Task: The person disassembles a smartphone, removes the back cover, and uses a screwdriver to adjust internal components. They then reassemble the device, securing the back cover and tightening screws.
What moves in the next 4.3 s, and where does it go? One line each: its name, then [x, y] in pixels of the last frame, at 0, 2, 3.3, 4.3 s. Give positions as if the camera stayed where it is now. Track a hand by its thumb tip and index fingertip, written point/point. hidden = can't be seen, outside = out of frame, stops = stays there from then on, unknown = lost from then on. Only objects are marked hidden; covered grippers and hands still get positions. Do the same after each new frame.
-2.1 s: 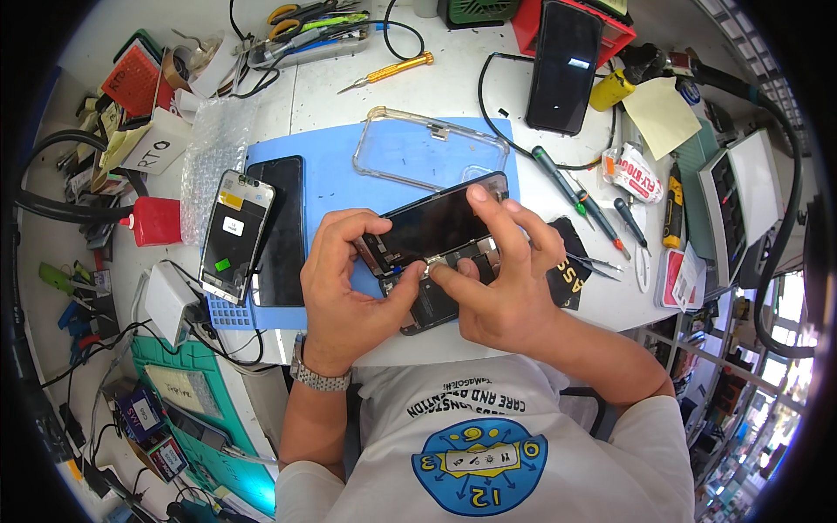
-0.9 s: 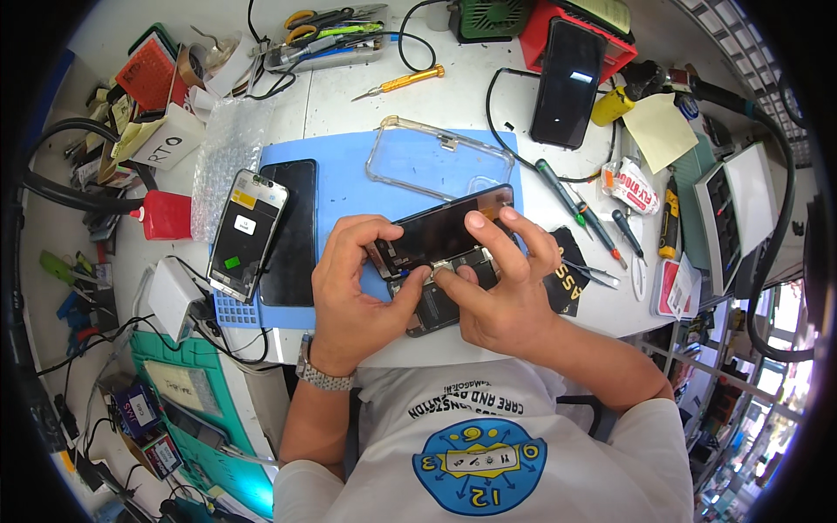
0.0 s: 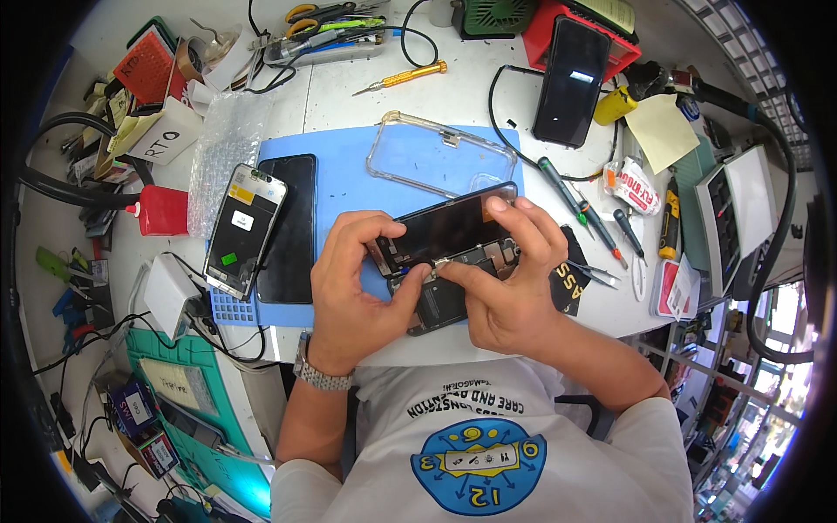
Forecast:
black smartphone with loose screen: [443, 258] [443, 260] [439, 261] [466, 282]
right hand: [472, 278]/[451, 272] [478, 283]/[459, 279] [458, 288]/[450, 285] [558, 201]/[546, 185]

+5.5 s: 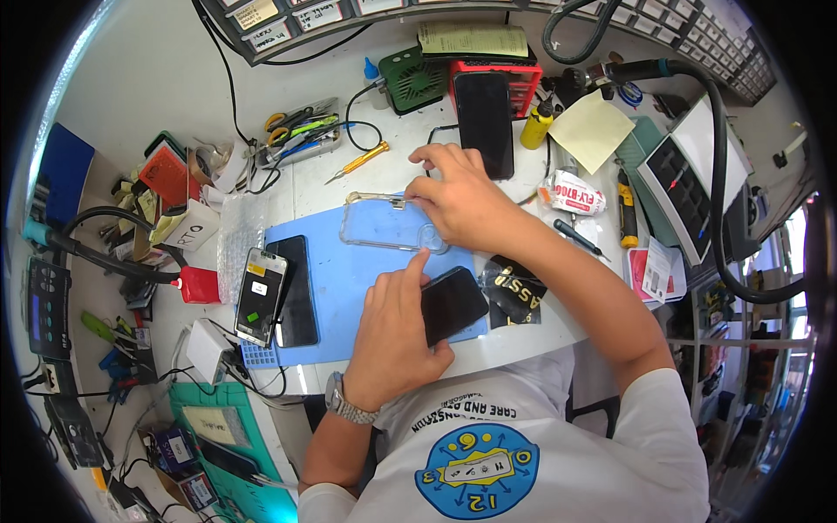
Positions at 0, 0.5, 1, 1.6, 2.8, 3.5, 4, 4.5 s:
small metal connector bracket: [398, 203] [398, 203] [398, 203] [398, 203] [401, 221] [403, 219] [403, 221] hidden
left hand: [439, 340]/[423, 252] [435, 341]/[433, 267] [435, 341]/[416, 264] [437, 337]/[395, 252] [453, 338]/[405, 262] [453, 330]/[407, 252] [453, 332]/[405, 255] [450, 330]/[398, 254]
right hand: [425, 206]/[411, 198] [396, 206]/[397, 199] [397, 206]/[396, 199] [440, 203]/[427, 195] [415, 230]/[417, 213] [427, 223]/[423, 204] [424, 221]/[410, 209] [418, 207]/[403, 192]

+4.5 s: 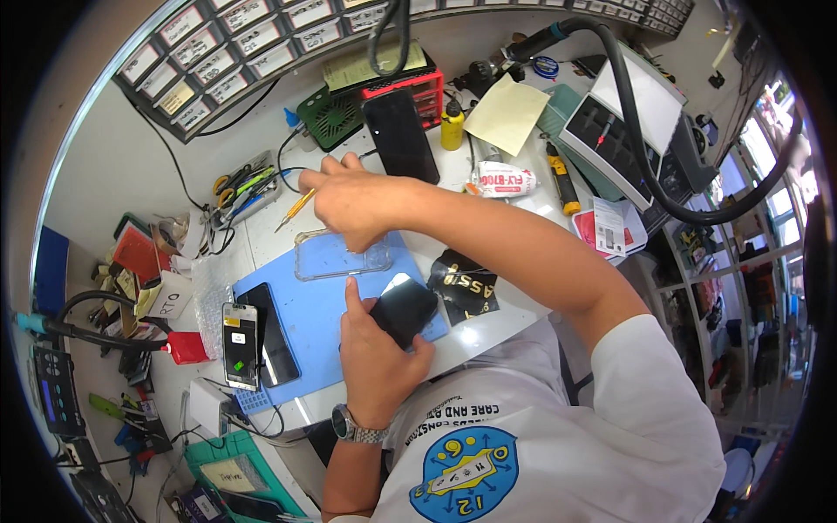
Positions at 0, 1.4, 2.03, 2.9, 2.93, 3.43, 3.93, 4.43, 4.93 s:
black smartphone with loose screen: [394, 318] [392, 320] [392, 320] [393, 324] [393, 324] [391, 325] [390, 326] [391, 322] [383, 334]
small metal connector bracket: hidden [373, 242] [452, 282] [457, 283] [457, 283] [457, 279] [450, 283] [452, 273] hidden
left hand: [414, 338]/[346, 281] [413, 340]/[342, 284] [408, 340]/[337, 282] [408, 346]/[336, 285] [408, 345]/[336, 285] [400, 359]/[326, 284] [404, 362]/[334, 286] [403, 355]/[369, 306] [413, 353]/[384, 315]
right hand: [357, 234]/[343, 224] [378, 249]/[355, 234] [458, 278]/[447, 263] [468, 286]/[461, 275] [468, 286]/[461, 275] [467, 282]/[462, 271] [467, 287]/[457, 281] [467, 283]/[457, 270] [430, 373]/[409, 339]

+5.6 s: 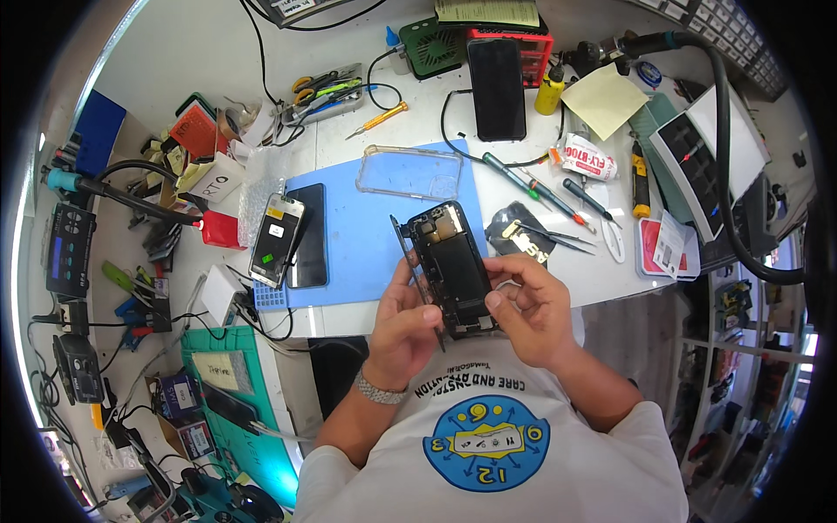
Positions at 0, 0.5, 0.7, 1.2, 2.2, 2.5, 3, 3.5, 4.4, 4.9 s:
black smartphone with loose screen: [443, 271] [438, 274] [435, 275] [434, 275] [437, 267] [427, 274] [337, 347] [323, 440] [350, 465] [311, 472]
left hand: [428, 307]/[439, 250] [407, 309]/[435, 258] [403, 306]/[431, 259] [413, 314]/[431, 260] [457, 326]/[423, 257] [460, 302]/[417, 254] [343, 360]/[342, 308] [323, 482]/[313, 431] [388, 489]/[360, 450] [328, 479]/[317, 449]
right hand: [488, 300]/[481, 263] [481, 297]/[476, 263] [481, 297]/[475, 264] [475, 301]/[475, 265] [445, 297]/[458, 255] [465, 278]/[443, 258] [422, 309]/[396, 315] [316, 403]/[309, 391] [303, 398]/[308, 393] [269, 406]/[278, 396]

